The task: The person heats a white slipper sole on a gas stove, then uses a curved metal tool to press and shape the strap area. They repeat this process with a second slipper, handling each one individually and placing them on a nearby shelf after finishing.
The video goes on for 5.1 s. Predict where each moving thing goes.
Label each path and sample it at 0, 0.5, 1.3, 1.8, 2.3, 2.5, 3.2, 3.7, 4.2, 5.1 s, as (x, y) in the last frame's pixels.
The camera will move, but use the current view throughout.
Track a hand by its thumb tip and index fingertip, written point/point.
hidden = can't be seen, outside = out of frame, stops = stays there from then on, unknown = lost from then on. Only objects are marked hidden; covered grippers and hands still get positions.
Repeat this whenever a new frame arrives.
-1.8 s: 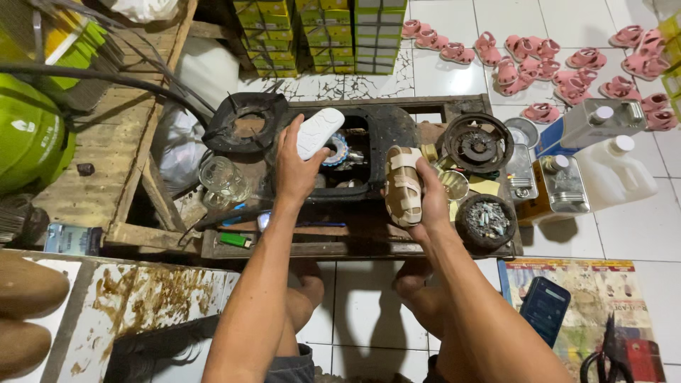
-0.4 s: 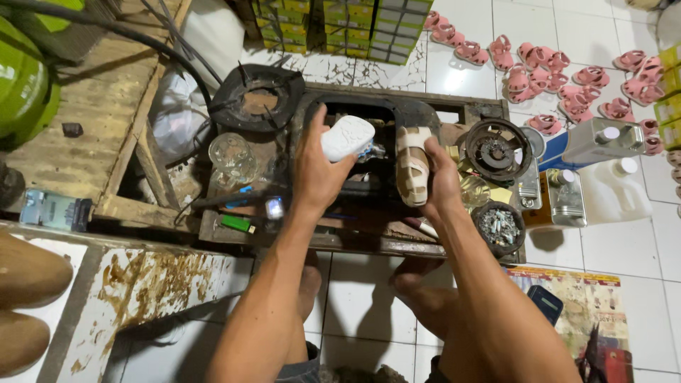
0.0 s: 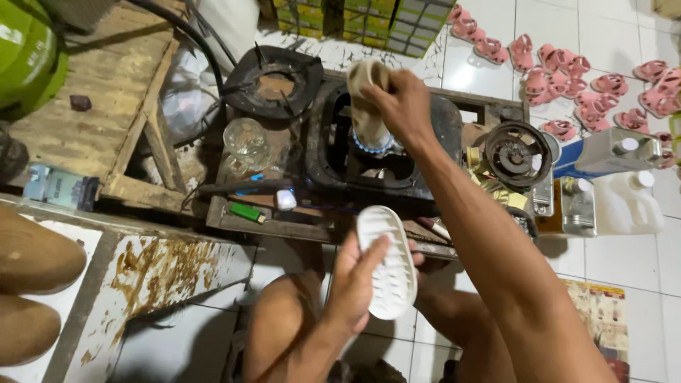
white slipper sole: (386, 263) (390, 246) (388, 237) (392, 232) (383, 227) (369, 223) (391, 357) outside outside outside
cream sandal upper on wooden last: (369, 104) (382, 132) (386, 137) (352, 91) (379, 128) (390, 150) outside outside outside outside
left hand: (385, 237)/(393, 224) (384, 218)/(394, 209) (377, 208)/(390, 200) (384, 206)/(397, 198) (366, 200)/(379, 188) (352, 198)/(361, 186) (355, 324)/(388, 285) outside/(396, 354) outside/(390, 353) outside
right hand: (365, 88)/(374, 79) (368, 124)/(385, 116) (369, 127)/(383, 116) (340, 85)/(355, 74) (366, 116)/(373, 109) (389, 131)/(390, 134) outside/(465, 336) outside outside outside

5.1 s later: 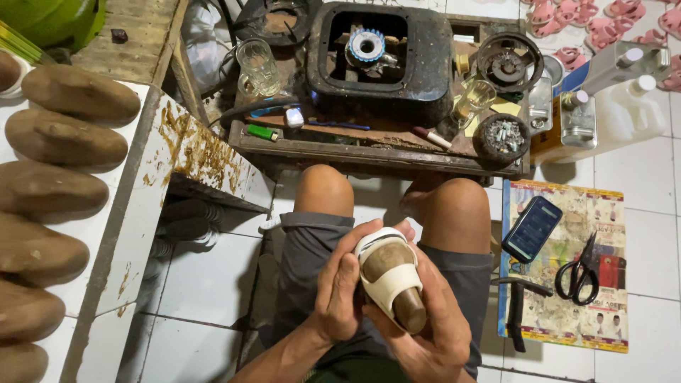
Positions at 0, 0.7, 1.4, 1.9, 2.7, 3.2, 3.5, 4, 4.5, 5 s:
white slipper sole: (372, 247) (361, 261) (367, 259) (366, 263) (396, 281) (417, 327) (392, 311) (384, 314) (382, 323) (400, 303)
cream sandal upper on wooden last: (390, 281) (381, 295) (390, 292) (393, 293) (399, 327) (438, 363) (400, 359) (391, 362) (390, 367) (376, 318)
left hand: (347, 255)/(379, 223) (338, 276)/(369, 241) (341, 271)/(372, 242) (342, 277)/(371, 243) (372, 283)/(396, 273) (388, 366)/(416, 309) (372, 311)/(400, 311) (360, 318)/(383, 334) (357, 328)/(383, 328) (366, 297)/(378, 259)
right hand: (364, 306)/(421, 261) (360, 320)/(412, 277) (385, 331)/(412, 280) (364, 321)/(411, 270) (411, 340)/(403, 321) (464, 348)/(457, 308) (413, 347)/(417, 313) (401, 352)/(413, 320) (395, 361)/(409, 321) (409, 347)/(377, 315)

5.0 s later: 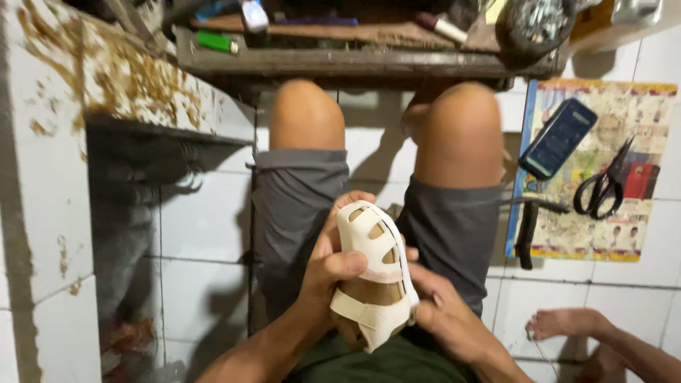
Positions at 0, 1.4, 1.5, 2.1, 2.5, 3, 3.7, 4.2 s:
white slipper sole: (400, 255) (393, 152) (399, 190) (415, 222) (417, 247) (420, 246) (413, 245) (406, 205)
cream sandal upper on wooden last: (372, 274) (394, 134) (391, 168) (381, 230) (384, 257) (385, 252) (446, 260) (379, 209)
left hand: (356, 261)/(372, 206) (402, 152)/(393, 106) (401, 198)/(397, 156) (357, 214)/(383, 159) (375, 264)/(396, 193) (384, 264)/(390, 195) (408, 213)/(428, 207) (356, 184)/(379, 150)
right hand: (411, 306)/(375, 262) (426, 155)/(424, 150) (442, 190)/(392, 207) (406, 283)/(420, 212) (431, 247)/(431, 204) (434, 254)/(429, 209) (502, 283)/(465, 197) (512, 210)/(544, 182)

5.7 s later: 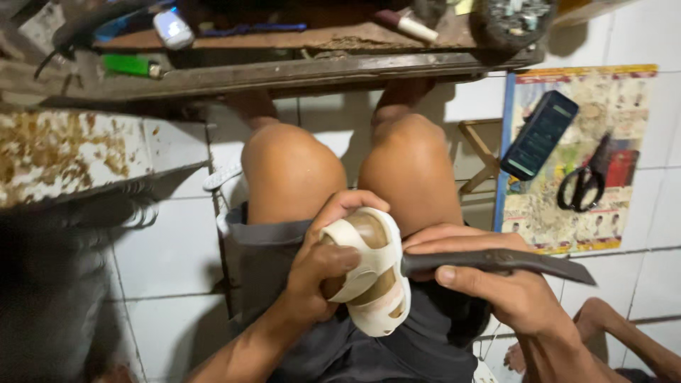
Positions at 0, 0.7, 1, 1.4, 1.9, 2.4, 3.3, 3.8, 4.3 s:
white slipper sole: (399, 268) (402, 260) (400, 256) (399, 241) (403, 333) (411, 307) (405, 299) (404, 282) (403, 283)
cream sandal upper on wooden last: (366, 272) (370, 269) (370, 269) (377, 264) (383, 333) (394, 306) (373, 297) (372, 287) (373, 286)
curved metal cobbler's hammer: (495, 261) (510, 311) (514, 326) (521, 328) (530, 305) (513, 269) (503, 285) (505, 303) (503, 310)
left hand: (347, 256)/(380, 206) (334, 237)/(364, 194) (323, 231)/(355, 194) (307, 238)/(340, 214) (400, 371)/(401, 297) (416, 348)/(400, 285) (375, 262)/(387, 253) (371, 248)/(383, 237) (374, 246)/(385, 235)
right hand: (444, 278)/(418, 260) (460, 314)/(435, 287) (467, 329)/(433, 294) (487, 318)/(451, 276) (509, 317)/(453, 300) (472, 306)/(435, 286) (446, 295)/(419, 274) (448, 314)/(420, 297) (452, 325)/(422, 304)

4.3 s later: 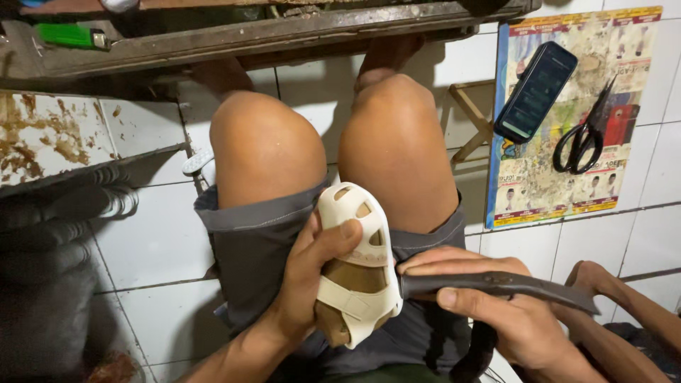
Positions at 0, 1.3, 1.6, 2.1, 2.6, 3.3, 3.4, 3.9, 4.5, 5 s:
white slipper sole: (389, 261) (383, 257) (386, 255) (388, 255) (400, 251) (408, 250) (408, 252) (419, 260) (376, 202) (375, 179)
cream sandal upper on wooden last: (356, 266) (352, 258) (353, 259) (355, 265) (370, 258) (390, 250) (391, 250) (392, 259) (338, 220) (340, 202)
curved metal cobbler's hammer: (498, 283) (488, 271) (493, 267) (501, 247) (523, 234) (539, 204) (543, 215) (543, 220) (511, 296) (499, 303)
left hand: (355, 223)/(368, 210) (355, 224)/(359, 204) (358, 228)/(361, 205) (367, 244)/(365, 218) (390, 271)/(376, 228) (414, 281)/(394, 232) (415, 281)/(395, 231) (417, 292)/(386, 229) (333, 204)/(318, 165) (351, 185)/(320, 149)
right hand: (444, 302)/(412, 281) (425, 286)/(404, 259) (430, 268)/(409, 242) (435, 266)/(408, 241) (457, 261)/(428, 236) (483, 252)/(441, 229) (476, 255)/(439, 236) (508, 258)/(454, 237) (480, 288)/(433, 236) (458, 275)/(446, 229)

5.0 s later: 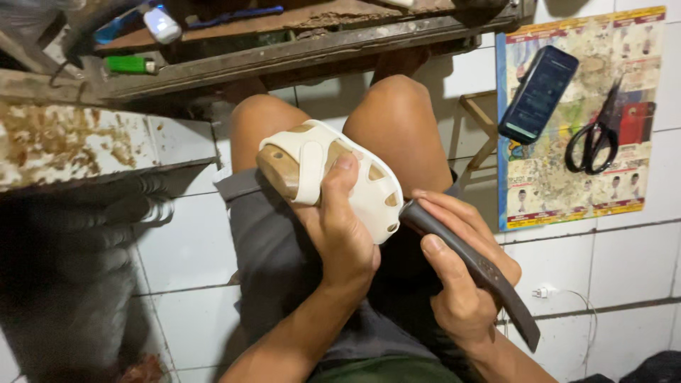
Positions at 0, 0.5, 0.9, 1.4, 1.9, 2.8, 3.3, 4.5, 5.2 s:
white slipper sole: (362, 157) (363, 146) (375, 152) (370, 166) (372, 172) (367, 208) (363, 198) (364, 201) (366, 210)
cream sandal upper on wooden last: (332, 179) (333, 169) (343, 176) (335, 183) (333, 186) (334, 222) (331, 207) (334, 209) (338, 213)
curved metal cobbler's hammer: (477, 266) (479, 269) (468, 275) (486, 257) (487, 235) (492, 244) (474, 221) (478, 226) (476, 192)
left hand: (339, 161)/(315, 135) (346, 152)/(313, 127) (341, 156)/(312, 132) (351, 182)/(292, 132) (364, 198)/(303, 141) (310, 203)/(327, 158) (317, 200)/(338, 152) (336, 207)/(348, 164) (356, 225)/(365, 172)
right hand: (437, 240)/(429, 203) (431, 240)/(426, 207) (440, 267)/(414, 226) (437, 250)/(409, 227) (446, 229)/(416, 215) (447, 256)/(416, 243) (416, 225)/(396, 212) (410, 238)/(396, 220) (413, 211)/(392, 199)

